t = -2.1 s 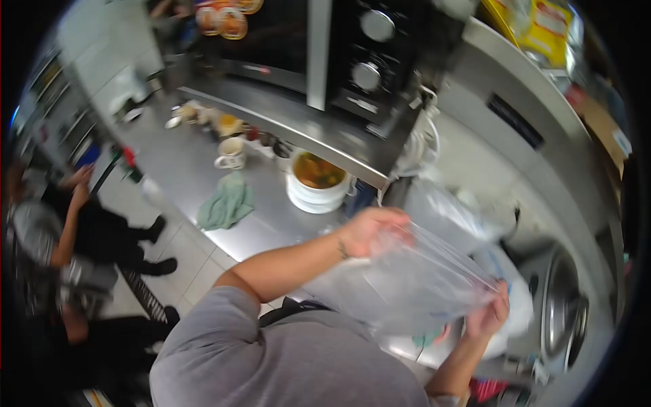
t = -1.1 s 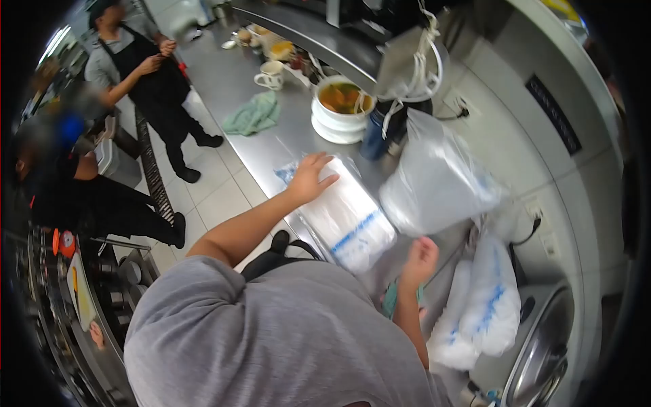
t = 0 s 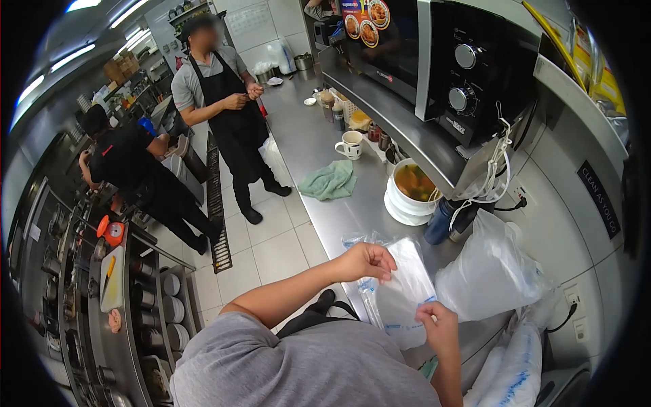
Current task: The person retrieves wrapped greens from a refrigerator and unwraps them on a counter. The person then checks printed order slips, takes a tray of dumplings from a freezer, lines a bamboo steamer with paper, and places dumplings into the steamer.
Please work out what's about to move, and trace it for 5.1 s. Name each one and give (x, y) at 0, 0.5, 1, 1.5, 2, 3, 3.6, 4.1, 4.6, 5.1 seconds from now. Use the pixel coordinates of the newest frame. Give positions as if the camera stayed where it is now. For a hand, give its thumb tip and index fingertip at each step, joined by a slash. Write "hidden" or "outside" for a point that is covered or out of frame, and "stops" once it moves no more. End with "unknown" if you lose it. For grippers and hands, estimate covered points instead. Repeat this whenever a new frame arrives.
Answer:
clear plastic bag: (404, 290) (422, 341) (494, 320) (485, 279) (427, 270) hidden hidden hidden hidden hidden
left hand: (389, 274)/(382, 275) (436, 339)/(429, 329) (491, 213)/(496, 220) (450, 265)/(445, 269) (286, 253)/(291, 249) (150, 170)/(152, 170) (175, 121)/(174, 113) (197, 139)/(200, 140) (196, 105)/(197, 106) (210, 74)/(212, 74)
right hand: (416, 315)/(421, 312) (469, 338)/(471, 334) (558, 302)/(554, 292) (488, 304)/(488, 302) (349, 251)/(358, 241) (171, 145)/(171, 145) (171, 110)/(171, 106) (198, 97)/(200, 95) (231, 130)/(235, 131) (234, 100)/(237, 100)

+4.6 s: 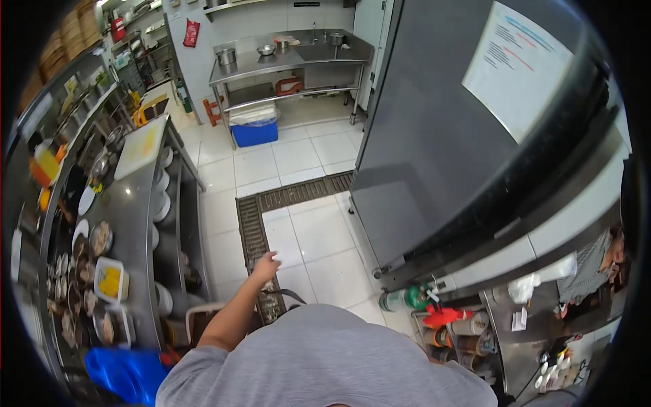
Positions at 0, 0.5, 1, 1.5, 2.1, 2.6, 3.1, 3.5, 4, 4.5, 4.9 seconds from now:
glass refrigerator door: hidden hidden (527, 101) (527, 101) (527, 101) (528, 100) (525, 97) (520, 72) stops
bundle of leafy greens in brown paper: hidden hidden hidden hidden hidden hidden hidden (542, 76) (539, 76) (528, 85) (521, 87)
left hand: (279, 261)/(276, 253) (299, 118)/(300, 117) (308, 90)/(308, 92) (393, 70)/(392, 78) (438, 71)/(438, 76) (484, 87)/(485, 90) (505, 105)/(506, 109) (531, 87)/(533, 87) (540, 79)/(540, 79) (520, 90)/(521, 90) (515, 89)/(521, 93)
right hand: (386, 351)/(391, 349) (374, 242)/(376, 242) (357, 173)/(357, 177) (389, 140)/(389, 143) (447, 89)/(448, 91) (515, 95)/(520, 97) (512, 94)/(515, 93) (510, 84)/(514, 84) (516, 92)/(519, 92) (522, 90)/(528, 93) (513, 91)/(520, 96)

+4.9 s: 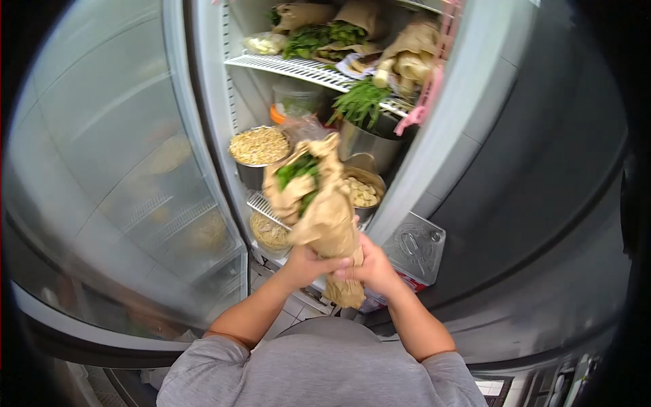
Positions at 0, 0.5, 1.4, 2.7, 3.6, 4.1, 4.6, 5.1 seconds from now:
bundle of leafy greens in brown paper: (323, 216) (415, 313) (491, 315) (537, 405) hidden hidden hidden hidden
left hand: (349, 262)/(350, 220) (413, 302)/(434, 267) (322, 3)/(331, 0) outside unknown
right hand: (334, 274)/(337, 231) (422, 330)/(438, 295) (456, 331)/(466, 309) unknown

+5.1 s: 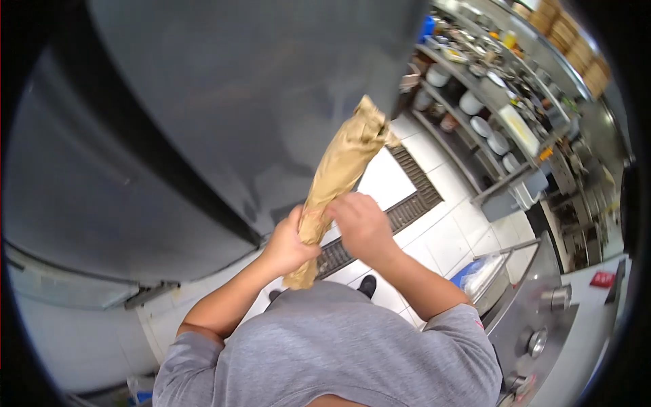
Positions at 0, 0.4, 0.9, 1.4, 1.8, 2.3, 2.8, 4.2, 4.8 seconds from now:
bundle of leafy greens in brown paper: (334, 183) (464, 210) (490, 149) (489, 92) (481, 85) (448, 63) (423, 50) (386, 18) (374, 20)
pink string tie: (313, 219) (454, 218) (487, 147) hidden hidden hidden hidden (399, 25) (402, 16)
left hand: (320, 245)/(313, 211) (443, 233)/(449, 216) (468, 152)/(475, 166) (495, 113)/(480, 92) (481, 102)/(475, 96) (449, 72)/(443, 69) (424, 53)/(423, 51) (385, 19)/(386, 19) (361, 11)/(362, 15)
right hand: (339, 220)/(333, 207) (480, 232)/(478, 234) (519, 160)/(516, 158) (497, 88)/(497, 89) (492, 79)/(492, 80) (458, 55)/(458, 56) (433, 47)/(432, 46) (400, 22)/(399, 22) (410, 16)/(409, 17)

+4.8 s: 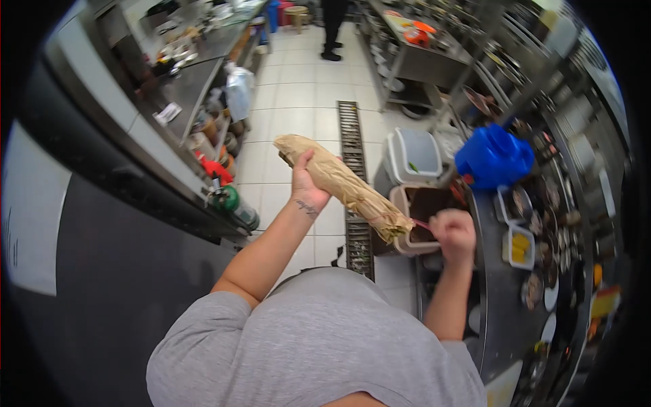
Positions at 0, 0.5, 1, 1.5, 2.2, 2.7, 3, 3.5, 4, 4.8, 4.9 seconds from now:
bundle of leafy greens in brown paper: (344, 185) (321, 176) (332, 158) (319, 181) (356, 191) (362, 193) (343, 191) (358, 195) (374, 198) (340, 134) (323, 115)
pink string tie: (419, 224) (420, 201) (419, 181) hidden hidden hidden hidden hidden hidden hidden hidden
left hand: (310, 149)/(326, 151) (290, 140)/(303, 143) (278, 138)/(299, 138) (276, 157)/(294, 158) (359, 192)/(363, 189) (334, 187)/(358, 179) (335, 186)/(354, 186) (345, 194)/(352, 187) (383, 223)/(365, 180) (319, 132)/(323, 127) (304, 117)/(310, 113)
right hand: (443, 238)/(440, 235) (411, 221)/(409, 203) (422, 195)/(431, 168) (377, 264)/(370, 258) (373, 203)/(375, 192) (356, 206)/(378, 180) (380, 190)/(376, 187) (387, 195)/(385, 187) (366, 209)/(392, 179) (353, 122)/(350, 124) (331, 109)/(332, 109)

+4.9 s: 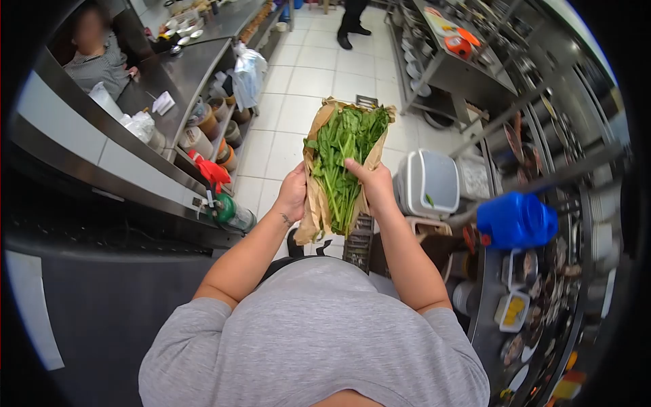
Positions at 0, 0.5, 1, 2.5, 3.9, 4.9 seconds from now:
bundle of leafy greens in brown paper: (342, 166) (289, 74) (266, 41) (229, 18) (227, 1) (228, 18)
left hand: (316, 166)/(325, 158) (264, 84)/(280, 79) (254, 36)/(252, 42) (219, 29)/(220, 32) (230, 4)/(228, 4) (216, 26)/(216, 30)
right hand: (353, 162)/(354, 157) (298, 68)/(303, 65) (273, 34)/(270, 34) (238, 8)/(236, 10) outside (239, 10)/(240, 12)

